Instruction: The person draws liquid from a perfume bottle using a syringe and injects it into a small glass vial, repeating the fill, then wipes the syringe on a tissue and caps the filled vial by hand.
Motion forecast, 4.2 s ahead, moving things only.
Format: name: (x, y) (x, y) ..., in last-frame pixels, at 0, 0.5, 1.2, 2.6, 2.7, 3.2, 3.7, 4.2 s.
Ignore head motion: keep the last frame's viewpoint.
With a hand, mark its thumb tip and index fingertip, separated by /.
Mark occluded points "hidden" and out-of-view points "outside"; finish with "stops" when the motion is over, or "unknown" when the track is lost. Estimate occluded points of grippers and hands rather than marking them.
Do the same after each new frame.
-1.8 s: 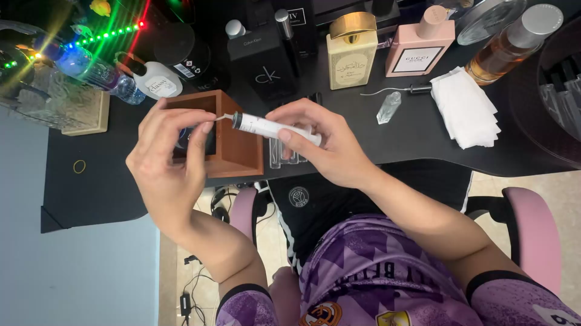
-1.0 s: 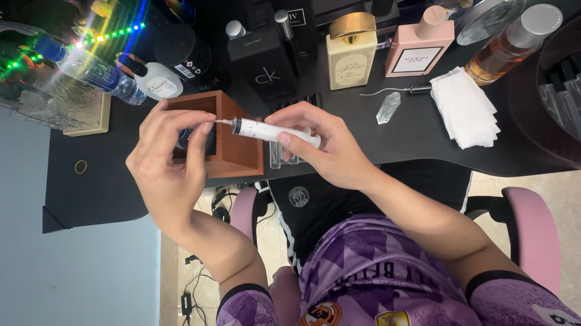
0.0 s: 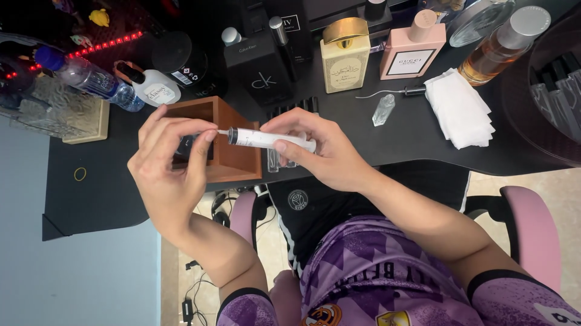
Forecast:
left hand: (210, 125)/(210, 130) (210, 126)/(212, 133) (211, 126)/(212, 133) (216, 128)/(213, 132) (214, 127)/(211, 134) (210, 129)/(208, 135) (213, 130)/(212, 139) (214, 129)/(213, 142)

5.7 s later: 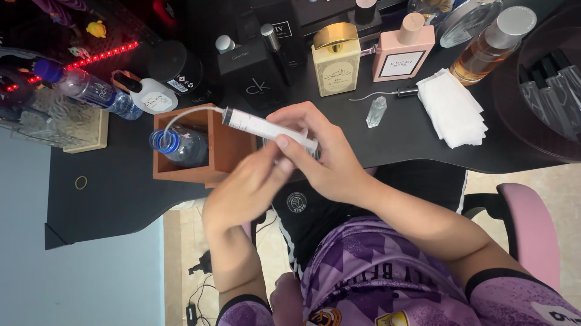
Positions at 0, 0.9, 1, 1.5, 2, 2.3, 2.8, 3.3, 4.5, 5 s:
white plastic syringe: (269, 130) (254, 145) (252, 144) (245, 150) (253, 153) (255, 151) (255, 149) (252, 153) (246, 154) (245, 143)
thin clear plastic tube: (184, 113) (180, 140) (179, 144) (179, 137) (186, 136) (188, 132) (186, 131) (182, 135) (174, 135) (174, 130)
left hand: (291, 160)/(298, 153) (235, 112)/(282, 129) (232, 112)/(268, 139) (229, 120)/(248, 162) (241, 118)/(256, 162) (243, 112)/(257, 156) (240, 110)/(254, 153) (233, 114)/(249, 156) (221, 115)/(238, 157) (219, 106)/(242, 123)
right hand: (280, 138)/(271, 121) (285, 142)/(269, 128) (287, 145)/(275, 146) (279, 158)/(274, 172) (288, 161)/(282, 179) (291, 159)/(285, 176) (293, 159)/(296, 183) (290, 160)/(295, 185) (290, 163)/(296, 189) (280, 156)/(280, 132)

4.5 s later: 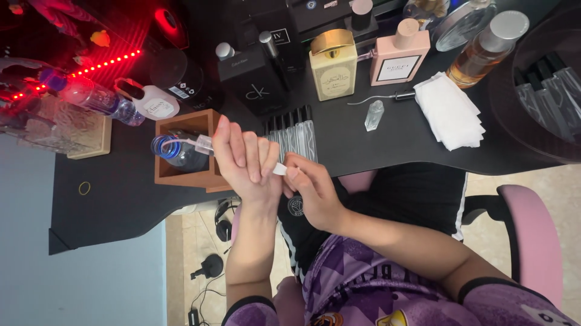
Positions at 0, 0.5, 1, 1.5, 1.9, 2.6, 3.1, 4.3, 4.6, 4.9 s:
white plastic syringe: (247, 158) (245, 148) (249, 144) (258, 141) (262, 142) (263, 143) (263, 146) (283, 129) (283, 128) (291, 124)
thin clear plastic tube: (176, 140) (176, 135) (174, 127) (181, 126) (187, 129) (204, 132) (205, 137) (189, 140) (190, 141) (184, 143)
left hand: (223, 120)/(239, 162) (221, 112)/(242, 129) (235, 129)/(277, 97) (215, 237)/(231, 202) (181, 132)/(182, 113) (192, 131)/(195, 132) (198, 133)/(198, 137) (196, 138)/(192, 128) (202, 142)/(187, 126) (208, 185)/(154, 158)
right hand: (290, 167)/(295, 192) (279, 161)/(279, 137) (262, 159)/(263, 137) (271, 155)/(270, 138) (275, 154)/(272, 139) (276, 153)/(274, 141) (277, 152)/(274, 139) (300, 136)/(288, 129) (302, 134)/(291, 130) (310, 132)/(299, 130)

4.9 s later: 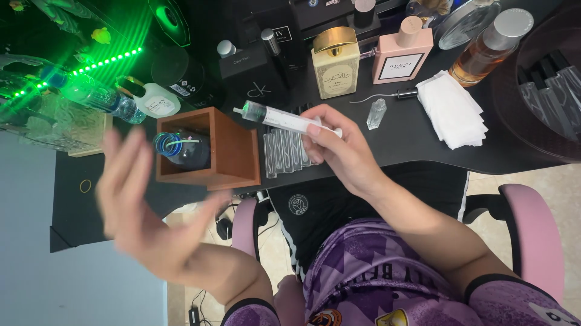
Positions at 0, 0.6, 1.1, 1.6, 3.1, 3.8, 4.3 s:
white plastic syringe: (290, 121) (420, 56) (478, 39) (477, 37) (486, 59) (460, 77) (438, 91)
small clear glass vial: (376, 113) (376, 113) (376, 113) (380, 114) (390, 136) stops
left hand: (207, 184)/(151, 158) (368, 138)/(351, 125) (386, 128)/(362, 98) (387, 124)/(378, 113) (394, 153)/(388, 135) stops
right hand: (310, 130)/(299, 128) (436, 75)/(436, 57) (493, 55)/(490, 40) (493, 55)/(493, 40) (493, 54)/(483, 34) (459, 77)/(453, 56) (439, 90)/(429, 68)

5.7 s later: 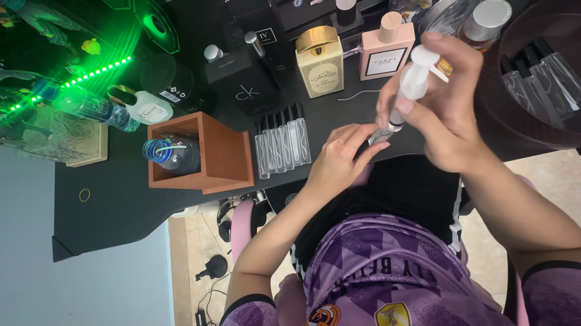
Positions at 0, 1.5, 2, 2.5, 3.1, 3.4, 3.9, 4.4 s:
white plastic syringe: (410, 89) (432, 103) (435, 102) stops
right hand: (400, 101)/(428, 46) (492, 78)/(427, 128) (496, 75)/(430, 127) (483, 80)/(438, 128) stops

